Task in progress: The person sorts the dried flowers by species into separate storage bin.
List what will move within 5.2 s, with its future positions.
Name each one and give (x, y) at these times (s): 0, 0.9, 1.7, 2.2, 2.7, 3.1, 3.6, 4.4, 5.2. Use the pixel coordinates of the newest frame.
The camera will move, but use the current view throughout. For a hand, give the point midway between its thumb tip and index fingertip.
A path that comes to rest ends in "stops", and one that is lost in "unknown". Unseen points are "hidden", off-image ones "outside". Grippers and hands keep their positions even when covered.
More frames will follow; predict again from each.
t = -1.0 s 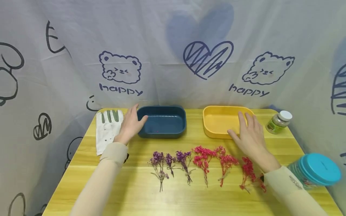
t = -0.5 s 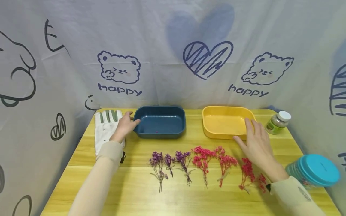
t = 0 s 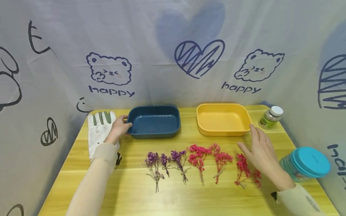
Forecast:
red dried flower sprig: (242, 169) (241, 166) (242, 167) (244, 155) (230, 134) (220, 119) (205, 110) (175, 110) (152, 116)
right hand: (240, 131) (235, 157) (234, 157) (236, 145) (222, 125) (213, 111) (199, 104) (170, 103) (148, 108)

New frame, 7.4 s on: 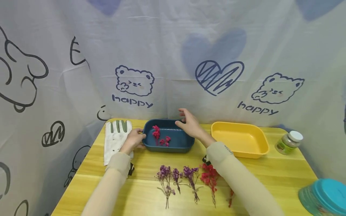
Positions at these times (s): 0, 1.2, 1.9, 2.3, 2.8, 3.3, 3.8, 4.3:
red dried flower sprig: (231, 197) (231, 197) (231, 197) (246, 182) (242, 180) (241, 180) (247, 178) (247, 167)
right hand: (176, 115) (224, 134) (230, 158) (227, 167) (226, 168) (227, 167) (232, 163) (232, 153)

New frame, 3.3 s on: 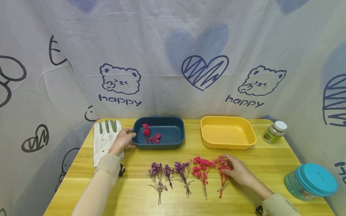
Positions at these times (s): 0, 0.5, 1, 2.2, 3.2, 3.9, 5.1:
red dried flower sprig: (223, 172) (227, 169) (225, 159) (177, 125) (161, 127) (159, 129) (161, 132)
right hand: (217, 161) (221, 156) (220, 146) (178, 114) (160, 117) (158, 122) (169, 110)

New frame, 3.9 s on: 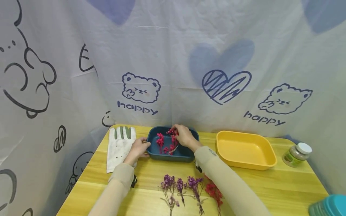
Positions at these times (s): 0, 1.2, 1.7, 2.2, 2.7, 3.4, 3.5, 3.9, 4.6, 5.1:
red dried flower sprig: (215, 193) (215, 193) (215, 193) (215, 193) (215, 193) (215, 193) (215, 193) (217, 188) (217, 189) (220, 189)
right hand: (172, 131) (185, 121) (203, 123) (221, 133) (225, 151) (217, 168) (216, 169) (213, 172) (213, 174) (216, 175)

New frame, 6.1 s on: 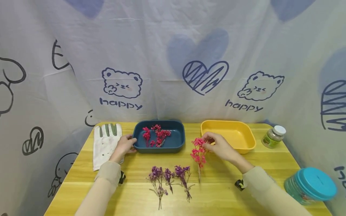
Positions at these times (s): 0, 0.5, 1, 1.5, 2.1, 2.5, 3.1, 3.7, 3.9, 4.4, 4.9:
red dried flower sprig: (199, 155) (186, 140) (176, 130) (170, 128) (168, 130) (167, 132) (168, 133) stops
left hand: (137, 136) (137, 136) (137, 136) (137, 136) (137, 136) (137, 136) (137, 137) (135, 129) (135, 128) (144, 135) (152, 159)
right hand: (199, 142) (187, 129) (179, 120) (176, 119) (172, 121) (171, 123) (173, 122) (206, 107) (221, 110) (241, 120) (246, 131)

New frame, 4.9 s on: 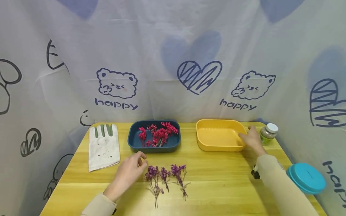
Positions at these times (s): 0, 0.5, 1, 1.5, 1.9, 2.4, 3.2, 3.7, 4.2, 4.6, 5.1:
purple dried flower sprig: (154, 182) (154, 181) (154, 181) (152, 180) (151, 173) (164, 152) (194, 124) (206, 121) (208, 123) (209, 127) (209, 133)
left hand: (147, 158) (153, 169) (154, 171) (153, 171) (153, 165) (166, 146) (194, 119) (204, 117) (207, 119) (208, 123) (206, 125)
right hand: (240, 130) (239, 135) stops

